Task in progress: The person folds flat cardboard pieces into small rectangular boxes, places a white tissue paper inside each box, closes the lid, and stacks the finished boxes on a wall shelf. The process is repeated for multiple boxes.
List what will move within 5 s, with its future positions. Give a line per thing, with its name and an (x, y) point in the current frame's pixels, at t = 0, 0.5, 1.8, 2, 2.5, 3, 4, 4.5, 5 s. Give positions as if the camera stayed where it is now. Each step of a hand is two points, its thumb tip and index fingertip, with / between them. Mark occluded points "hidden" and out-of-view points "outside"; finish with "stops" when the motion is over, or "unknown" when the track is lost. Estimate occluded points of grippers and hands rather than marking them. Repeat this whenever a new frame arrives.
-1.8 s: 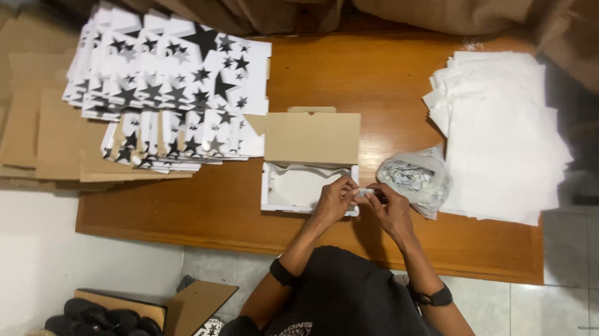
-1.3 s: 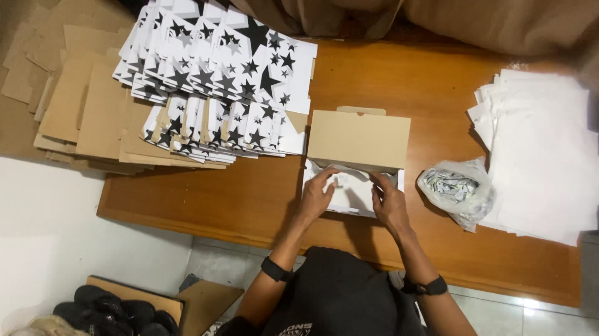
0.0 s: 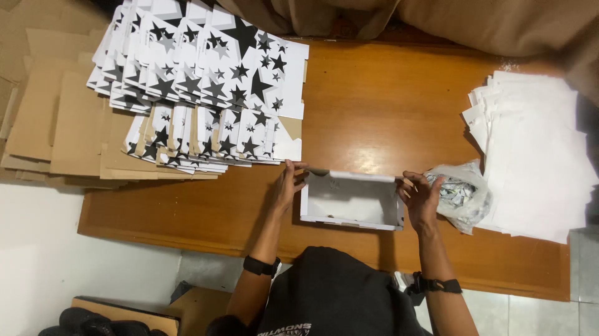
star-patterned shoe box: (351, 199) (355, 205) (359, 202) (359, 202) (358, 202) (358, 201) (361, 203) stops
left hand: (286, 163)/(302, 165) (308, 207)/(299, 195) (323, 221)/(345, 211) (323, 221)/(345, 213) (337, 226)/(342, 216) (335, 223)/(342, 217) (341, 228)/(343, 220) (328, 213)/(317, 198) (333, 225)/(320, 200)
right hand: (444, 180)/(409, 177) (382, 228)/(403, 198) (375, 231)/(390, 209) (375, 230)/(388, 209) (375, 233)/(387, 210) (371, 233)/(378, 215) (361, 239)/(357, 226) (357, 239)/(353, 224) (353, 231)/(357, 217)

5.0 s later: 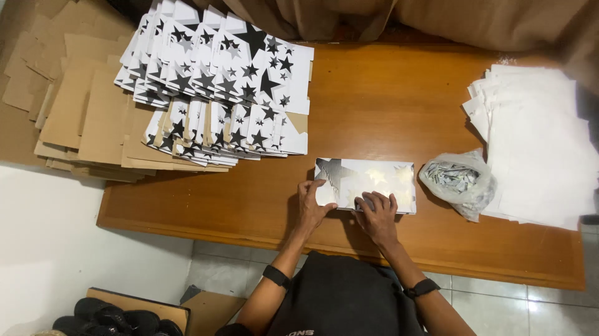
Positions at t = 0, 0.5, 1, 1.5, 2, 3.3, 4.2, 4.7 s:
star-patterned shoe box: (365, 186) (367, 187) (368, 184) (369, 186) (370, 185) (346, 196) outside outside
left hand: (335, 206)/(323, 182) (339, 205)/(325, 181) (338, 206)/(327, 181) (351, 215)/(359, 194) (362, 212)/(365, 200) (387, 252)/(339, 226) outside outside
right hand: (354, 213)/(358, 198) (346, 216)/(354, 199) (347, 209)/(353, 200) (372, 221)/(372, 210) (377, 214)/(376, 204) (392, 215)/(387, 192) outside outside

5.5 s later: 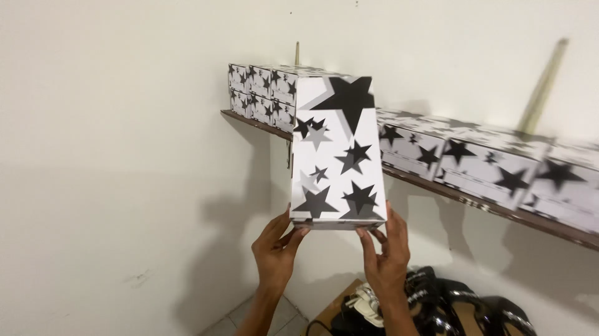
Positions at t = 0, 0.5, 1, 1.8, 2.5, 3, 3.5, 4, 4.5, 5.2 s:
star-patterned shoe box: (337, 154) (309, 74) (280, 82) (291, 87) hidden hidden hidden hidden hidden hidden
left hand: (304, 228)/(293, 206) (279, 134)/(270, 116) (257, 115)/(251, 97) (281, 115)/(280, 97) (243, 253)/(252, 237) outside outside unknown
right hand: (362, 230)/(382, 203) (319, 137)/(342, 111) (290, 122)/(303, 99) (296, 112)/(304, 101) (281, 277)/(303, 257) outside unknown

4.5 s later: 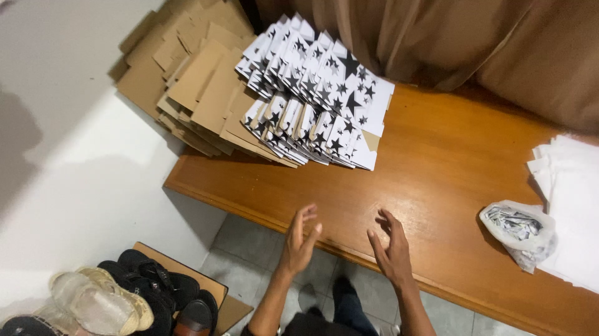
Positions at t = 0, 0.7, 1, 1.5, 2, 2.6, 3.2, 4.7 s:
star-patterned folding cardboard box: (356, 112) (358, 119) (360, 115) (365, 109) (405, 141) (401, 195) (428, 185) (429, 212)
left hand: (320, 226)/(314, 206) (344, 149)/(334, 142) (347, 151)/(339, 144) (343, 167)/(340, 160) (396, 187)/(380, 151) (400, 174)/(390, 197) (442, 190)/(441, 204) (433, 199)/(433, 182)
right hand: (371, 231)/(383, 209) (361, 153)/(370, 136) (363, 164)/(373, 139) (371, 145)/(373, 132) (421, 130)/(424, 133) (415, 207)/(443, 191) (455, 229)/(499, 195) (452, 206)/(473, 185)

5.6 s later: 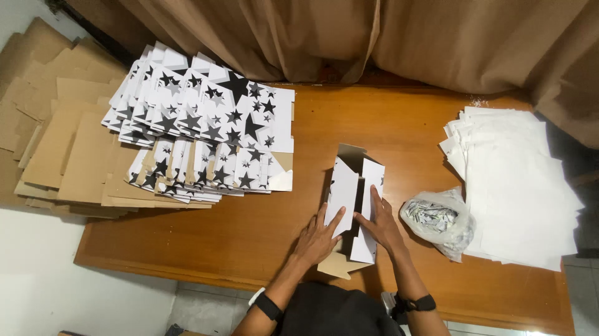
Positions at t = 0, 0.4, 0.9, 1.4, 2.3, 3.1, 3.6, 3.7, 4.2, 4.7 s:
star-patterned folding cardboard box: (354, 210) (352, 212) (355, 209) (350, 207) (338, 214) (343, 211) stops
left hand: (340, 238)/(342, 208) (340, 239)/(342, 210) (333, 214)/(329, 202) (351, 153)/(345, 146) (285, 198)/(282, 199) (305, 228)/(305, 202) (303, 232)/(306, 204) (303, 232)/(308, 204) (309, 232)/(314, 207) (308, 235)/(320, 211)
right hand: (354, 216)/(374, 186) (353, 223)/(374, 188) (350, 232)/(370, 196) (363, 232)/(392, 217) (396, 203)/(390, 195) (361, 224)/(372, 202) (372, 237)/(371, 202) (373, 237)/(370, 206) (361, 239)/(366, 210) (362, 238)/(371, 211)

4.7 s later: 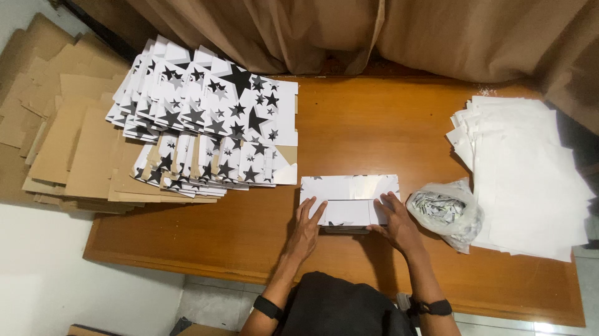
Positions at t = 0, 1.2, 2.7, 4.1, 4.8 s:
star-patterned folding cardboard box: (349, 202) (346, 204) (357, 191) (350, 205) (346, 205)
left hand: (314, 226)/(325, 202) (327, 222)/(294, 199) (313, 220)/(294, 206) (314, 228)/(318, 224) (298, 182)/(295, 173)
right hand: (369, 229)/(377, 201) (371, 220)/(383, 195) (395, 223)/(410, 214) (385, 224)/(392, 201) (396, 214)/(393, 218)

